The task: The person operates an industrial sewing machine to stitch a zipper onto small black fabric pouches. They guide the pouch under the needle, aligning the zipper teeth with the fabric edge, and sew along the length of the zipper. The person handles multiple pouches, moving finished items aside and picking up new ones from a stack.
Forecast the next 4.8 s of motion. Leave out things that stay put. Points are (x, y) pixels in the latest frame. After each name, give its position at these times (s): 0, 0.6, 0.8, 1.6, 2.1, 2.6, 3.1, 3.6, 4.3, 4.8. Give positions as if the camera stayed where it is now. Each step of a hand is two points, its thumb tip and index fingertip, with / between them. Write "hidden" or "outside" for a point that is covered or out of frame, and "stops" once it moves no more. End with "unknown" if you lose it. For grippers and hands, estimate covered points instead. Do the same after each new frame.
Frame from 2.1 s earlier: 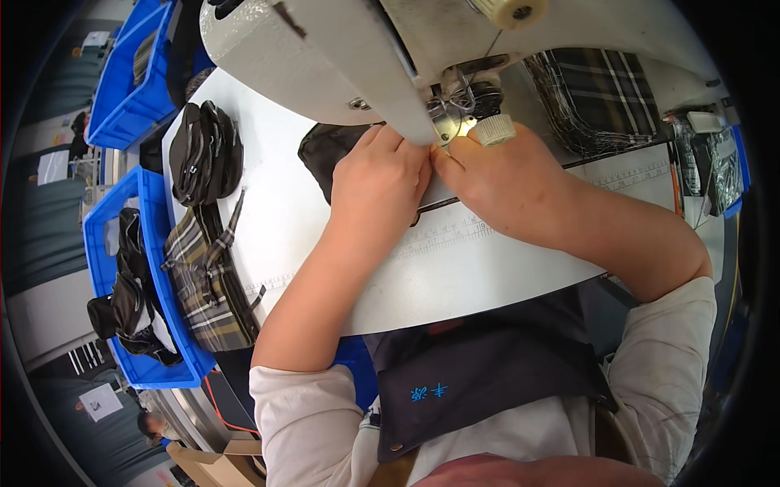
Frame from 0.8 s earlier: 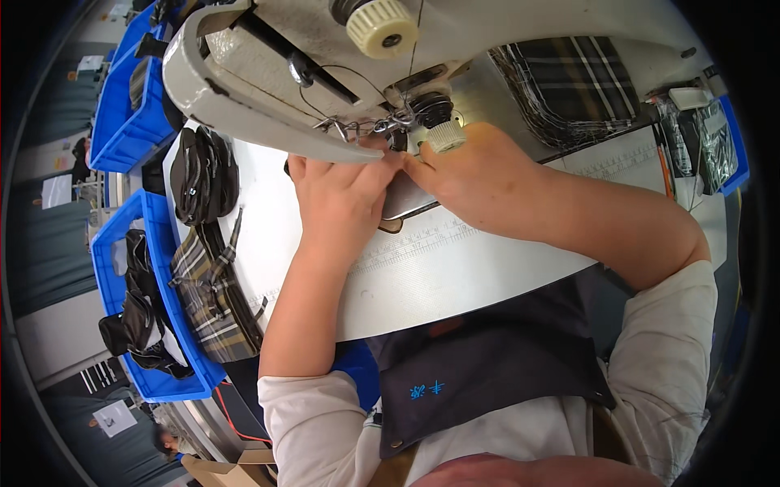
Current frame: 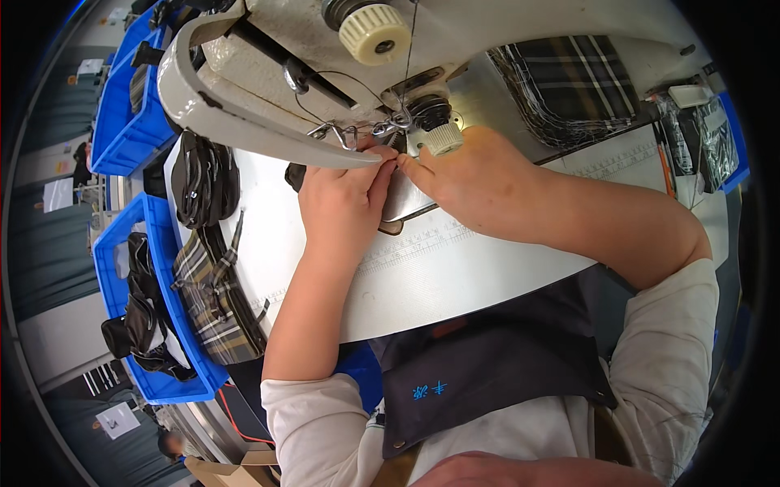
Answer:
black zippered pouch: (295, 177) (297, 172) (302, 170) (309, 174) (318, 174) (325, 182) (332, 184) (329, 178) (390, 204) (372, 187)
left hand: (384, 161)/(381, 150) (385, 161)/(379, 158) (391, 158)/(380, 158) (387, 174)/(399, 158) (392, 181)/(404, 154) (399, 182)/(410, 155) (401, 183)/(409, 151) (398, 175)/(403, 145) (390, 179)/(380, 156) (401, 254)/(396, 217)
right hand: (439, 184)/(430, 171) (441, 181)/(437, 173) (445, 181)/(443, 175) (444, 172)/(446, 169) (453, 169)/(456, 170) (454, 165)/(456, 166) (439, 152)/(431, 142) (450, 159)/(431, 145) (453, 208)/(429, 192) (443, 207)/(433, 193)

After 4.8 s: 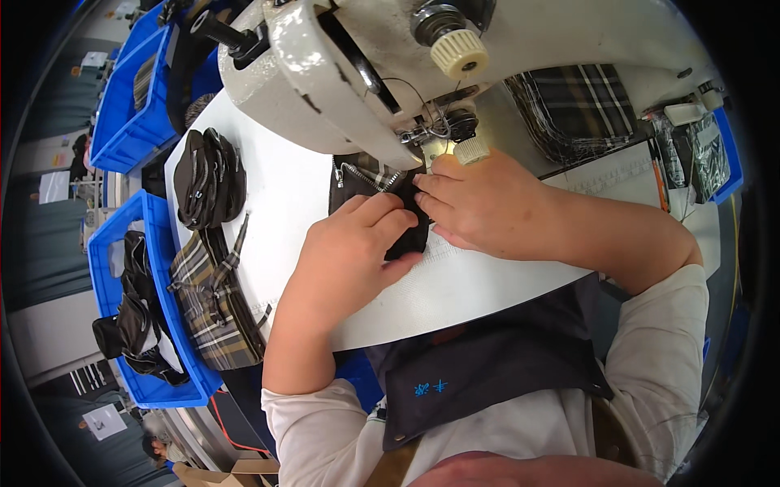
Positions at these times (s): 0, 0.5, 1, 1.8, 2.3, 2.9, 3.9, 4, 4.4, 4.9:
black zippered pouch: (384, 195) (386, 190) (385, 213) (391, 216) (391, 210) (381, 169) (360, 144) (365, 133) (386, 150) (316, 234)
left hand: (409, 262)/(408, 224) (397, 222)/(396, 210) (384, 163)/(368, 147) (380, 166)/(373, 152) (361, 163)/(353, 146) (414, 209)/(422, 182) (406, 174)/(406, 151) (409, 166)/(408, 149) (383, 141)/(331, 110) (283, 247)/(260, 232)
right hand: (451, 217)/(442, 203) (452, 224)/(435, 210) (454, 231)/(453, 223) (465, 230)/(464, 221) (466, 219)/(444, 199) (469, 225)/(445, 203) (456, 186)/(436, 166) (456, 182)/(435, 163) (455, 172)/(432, 154) (426, 178)/(417, 175)

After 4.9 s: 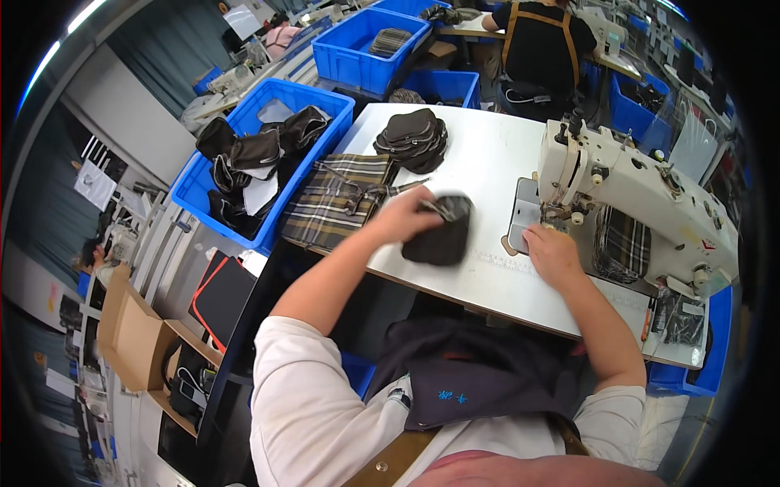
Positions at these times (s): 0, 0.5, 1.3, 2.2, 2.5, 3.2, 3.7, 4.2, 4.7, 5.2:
black zippered pouch: (439, 229) (254, 152) stops
black zippered pouch: (409, 130) (409, 130) (409, 130) (409, 130) (409, 130) (408, 130) (394, 96) (488, 352) (511, 352) (515, 360)
plaid fabric panel: (624, 243) (624, 243) (624, 243) (527, 271) (513, 267) stops
left hand: (432, 213)/(421, 195) (451, 241)/(450, 225) (447, 242)/(446, 224) (445, 245)/(443, 227) (447, 245)/(445, 228) (419, 133)/(413, 130) (386, 106)/(383, 108) (483, 325)/(509, 298) (498, 352)/(540, 305) (516, 341)/(508, 347)
right hand: (530, 243)/(527, 237) (530, 240)/(531, 239) (569, 252)/(568, 248) (511, 289)/(521, 261) (495, 283)/(508, 251) (508, 289)/(518, 265) (507, 284)/(519, 262) (533, 293)/(503, 293) (551, 300)/(538, 309) (559, 315)/(552, 322)

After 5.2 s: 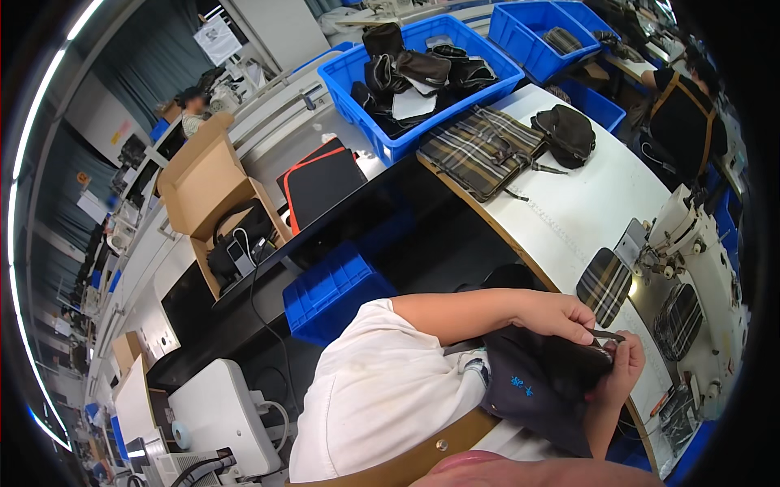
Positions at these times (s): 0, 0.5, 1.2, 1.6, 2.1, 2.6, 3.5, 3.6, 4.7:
black zippered pouch: (576, 360) (589, 366) (585, 368) (566, 323) (569, 329) (583, 275) (589, 278) (589, 279) (590, 272)
left hand: (590, 341)/(577, 345) (576, 344)/(572, 349) (570, 344)/(565, 353) (556, 271)/(567, 280) (582, 314)/(580, 311) (609, 255)/(602, 260) (609, 264)/(612, 258) stops
right hand: (624, 342)/(614, 346) (627, 337)/(613, 344) (629, 344)/(613, 360) (570, 360)/(558, 346) (575, 339)/(566, 346) (603, 304)/(614, 291) (606, 311)/(609, 302) (605, 310)/(608, 301) (595, 318)/(605, 297)

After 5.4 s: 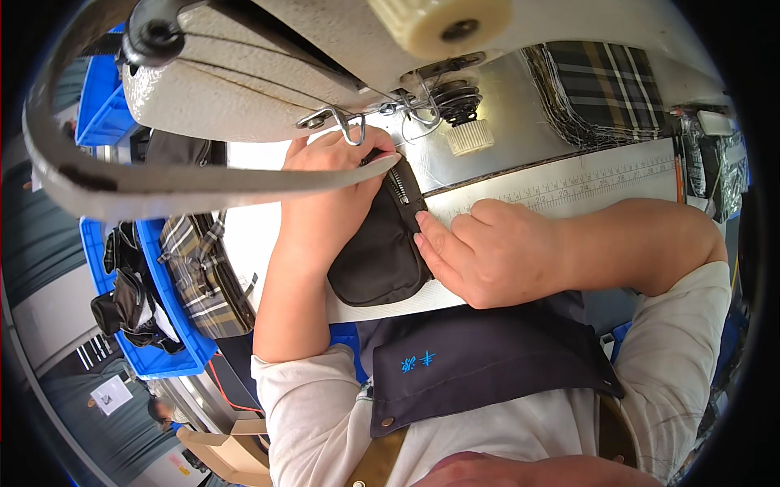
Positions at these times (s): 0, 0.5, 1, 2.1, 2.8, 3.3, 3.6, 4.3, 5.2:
black zippered pouch: (378, 237) (378, 238) (369, 186) (370, 151) (359, 137) (328, 126) (315, 123) (305, 119) (299, 115)
left hand: (393, 156)/(360, 158) (390, 152)/(367, 145) (362, 95)/(361, 78) (406, 213)/(411, 145) (403, 187)/(409, 134) (402, 171)/(408, 126) (396, 162)/(404, 125) (396, 140)/(404, 112) (391, 128)/(384, 114)
right hand: (456, 254)/(438, 231) (464, 259)/(445, 229) (455, 191)/(441, 169) (462, 211)/(447, 185) (455, 215)/(436, 182) (449, 212)/(432, 178) (444, 207)/(429, 173) (438, 200)/(433, 169) (440, 195)/(415, 164)

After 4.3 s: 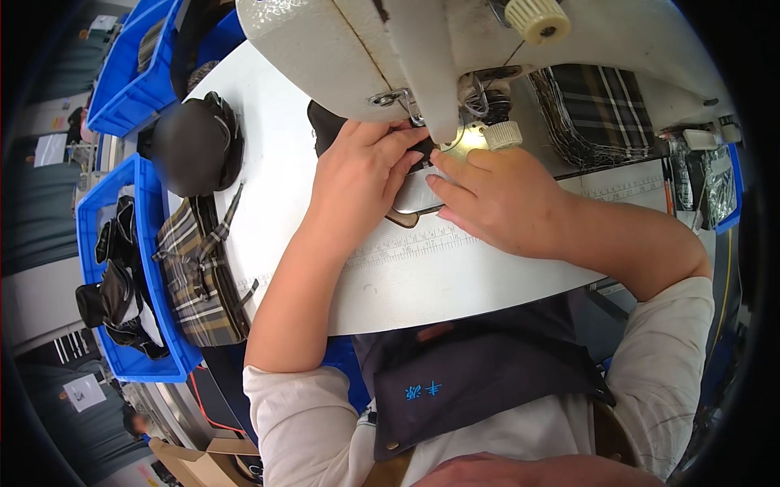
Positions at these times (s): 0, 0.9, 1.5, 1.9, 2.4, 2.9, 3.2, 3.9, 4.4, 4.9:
black zippered pouch: (331, 127) (325, 123) (327, 122) (353, 119) (346, 118) (330, 135) (327, 135) (336, 138) stops
left hand: (414, 157)/(425, 131) (410, 146)/(405, 133) (416, 146)/(409, 126) (389, 166)/(393, 123) (392, 173)/(410, 145) (396, 171)/(423, 143) (391, 170)/(417, 144) (400, 173)/(428, 149) (405, 148)/(402, 138) (404, 149)/(406, 137)
right hand: (450, 216)/(447, 186) (450, 213)/(431, 181) (448, 207)/(435, 175) (443, 208)/(425, 164) (423, 238)/(409, 199) (420, 239)/(401, 202) (421, 238)/(406, 203) (474, 173)/(452, 153) (463, 176)/(445, 157) (448, 174)/(448, 164)

